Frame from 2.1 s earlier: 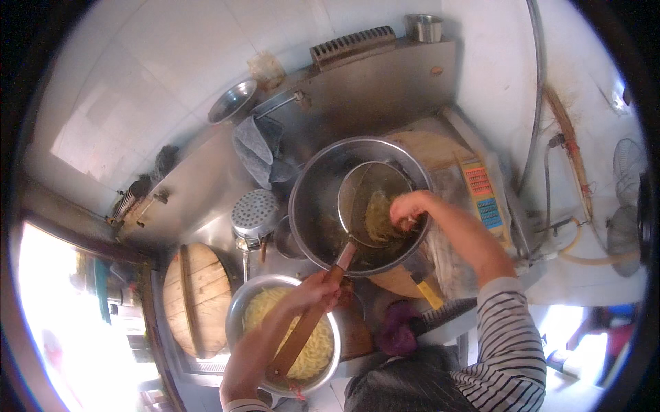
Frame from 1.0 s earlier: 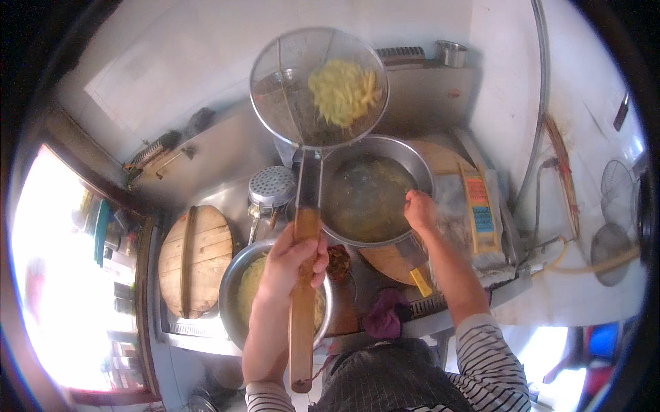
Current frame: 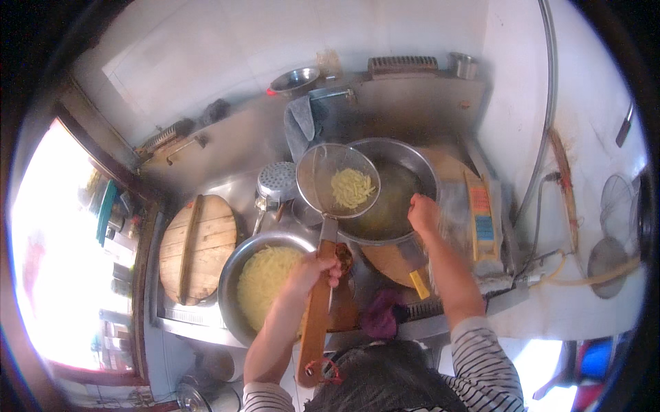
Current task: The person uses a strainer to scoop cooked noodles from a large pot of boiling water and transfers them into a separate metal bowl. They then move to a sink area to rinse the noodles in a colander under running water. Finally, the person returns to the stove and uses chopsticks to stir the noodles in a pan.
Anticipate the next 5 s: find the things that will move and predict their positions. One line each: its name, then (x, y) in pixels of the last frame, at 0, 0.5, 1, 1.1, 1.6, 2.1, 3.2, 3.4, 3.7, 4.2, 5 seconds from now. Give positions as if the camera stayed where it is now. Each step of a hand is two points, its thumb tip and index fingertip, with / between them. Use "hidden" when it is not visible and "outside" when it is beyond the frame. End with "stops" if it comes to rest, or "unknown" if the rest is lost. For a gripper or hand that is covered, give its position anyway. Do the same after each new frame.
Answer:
wire mesh strainer with wooden handle: (333, 204) (333, 190) (240, 256) (234, 280) (236, 299) (322, 182) (372, 209) (364, 202) (352, 159) (344, 147) (342, 183)
left hand: (333, 255)/(335, 249) (333, 256)/(335, 248) (262, 337)/(258, 326) (257, 354)/(252, 346) (256, 375)/(254, 370) (300, 257)/(295, 246) (332, 255)/(333, 252) (336, 258)/(338, 254) (325, 250)/(332, 240) (329, 248)/(335, 236) (340, 254)/(344, 246)
right hand: (414, 204)/(416, 201) (414, 205)/(415, 202) (418, 206)/(418, 203) (417, 207)/(418, 203) (409, 211)/(412, 205) (364, 198)/(371, 188) (392, 187)/(389, 183) (425, 164)/(426, 162) (423, 199)/(422, 198) (420, 205)/(419, 204) (418, 204)/(417, 203)

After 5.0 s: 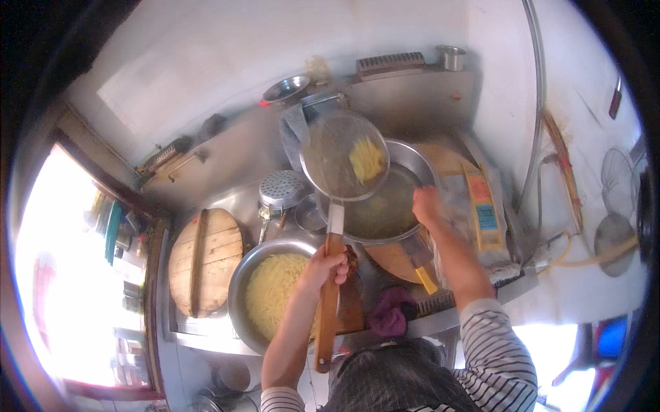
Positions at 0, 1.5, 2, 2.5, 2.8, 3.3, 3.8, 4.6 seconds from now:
wire mesh strainer with wooden handle: (339, 185) (281, 199) (336, 185) (380, 200) (369, 193) (339, 192) (328, 182) (262, 344)
left hand: (343, 255)/(347, 247) (287, 289)/(278, 276) (324, 239)/(320, 226) (359, 250)/(358, 244) (347, 253)/(348, 243) (333, 249)/(332, 235) (333, 256)/(334, 247) outside/(258, 403)
right hand: (419, 201)/(418, 199) (377, 195)/(389, 185) (359, 233)/(352, 227) (404, 205)/(400, 205) (427, 164)/(426, 162) (416, 201)/(415, 200) (415, 203)/(414, 202) (400, 200)/(408, 191)

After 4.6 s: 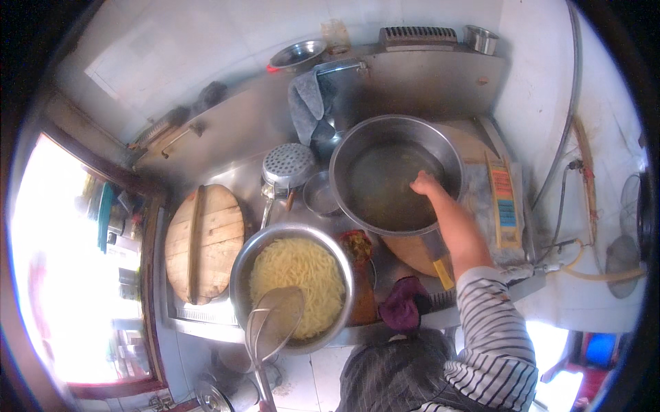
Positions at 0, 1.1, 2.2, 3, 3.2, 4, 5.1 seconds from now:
wire mesh strainer with wooden handle: (266, 340) (366, 163) (345, 194) (229, 332) (220, 269) (373, 168) (256, 219)
left hand: outside/(266, 402) (335, 217)/(333, 205) (335, 282)/(335, 270) (261, 409)/(253, 401) (259, 365)/(250, 354) (339, 224)/(339, 214) (273, 319)/(266, 306)
right hand: (413, 184)/(421, 174) (398, 227)/(397, 223) (420, 189)/(420, 184) (357, 205)/(361, 201) (358, 207)/(356, 203) (421, 222)/(419, 223) (406, 200)/(402, 193)

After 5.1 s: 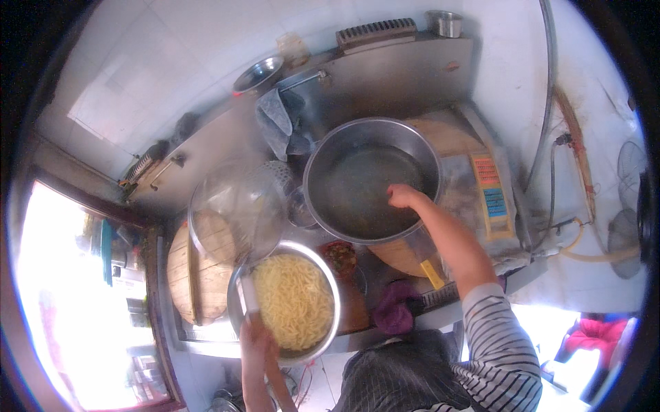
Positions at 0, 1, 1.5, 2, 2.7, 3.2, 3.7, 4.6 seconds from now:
wire mesh strainer with wooden handle: (239, 242) (194, 293) (315, 174) (371, 205) (294, 209) (248, 333) (238, 342) (235, 336)
left hand: (267, 334)/(259, 323) (235, 372)/(224, 364) (299, 247)/(294, 234) (334, 262)/(336, 255) (294, 295)/(291, 286) (266, 405)/(264, 403) outside/(269, 408) (277, 403)/(268, 397)
right hand: (390, 201)/(387, 194) (356, 229)/(352, 226) (399, 228)/(400, 227) (394, 175)/(386, 174) (391, 209)/(390, 207) (370, 220)/(373, 218) (371, 228)/(369, 226) (290, 281)/(283, 273)

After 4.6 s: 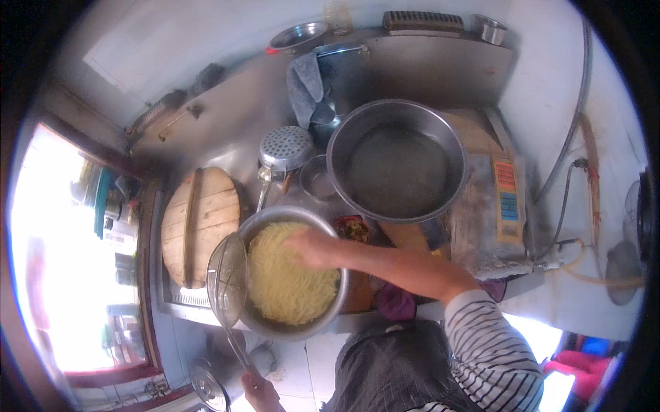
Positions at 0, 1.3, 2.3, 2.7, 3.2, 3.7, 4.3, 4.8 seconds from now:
wire mesh strainer with wooden handle: (228, 304) (236, 305) (234, 306) (229, 306) (229, 304) (228, 303) (238, 297) (246, 293)
left hand: (263, 380)/(255, 374) (279, 387)/(264, 378) (281, 384)/(268, 377) (281, 383)/(268, 376) (280, 380)/(266, 374) (277, 379)/(259, 373) (279, 373)/(265, 366) (287, 372)/(274, 366)
right hand: (299, 250)/(292, 241) (390, 176)/(389, 173) (359, 204)/(352, 201) (352, 198)/(349, 194) (331, 169)/(325, 167) (409, 159)/(407, 151) (386, 166)/(385, 166) (384, 178)/(384, 175)

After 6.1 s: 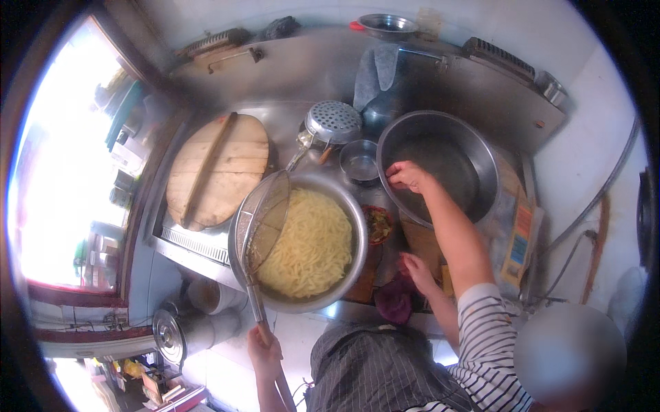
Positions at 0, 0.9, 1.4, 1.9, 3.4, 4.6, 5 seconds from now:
wire mesh strainer with wooden handle: (258, 247) (240, 253) (231, 253) (228, 241) (235, 239) (315, 170) (422, 167)
pile of yellow noodles: (307, 243) (299, 243) (296, 243) (291, 252) (296, 244) (310, 245) (310, 245)
left hand: (275, 343)/(265, 329) (262, 343)/(255, 334) (256, 348)/(249, 338) (245, 337)/(237, 326) (245, 332)/(237, 322) (296, 282)/(296, 269) (383, 236)/(386, 231)
right hand: (389, 180)/(386, 175) (325, 213)/(336, 204) (289, 226)/(299, 227) (288, 213)/(294, 206) (303, 234)/(314, 224) (338, 257)/(336, 256) (400, 264)/(397, 260)

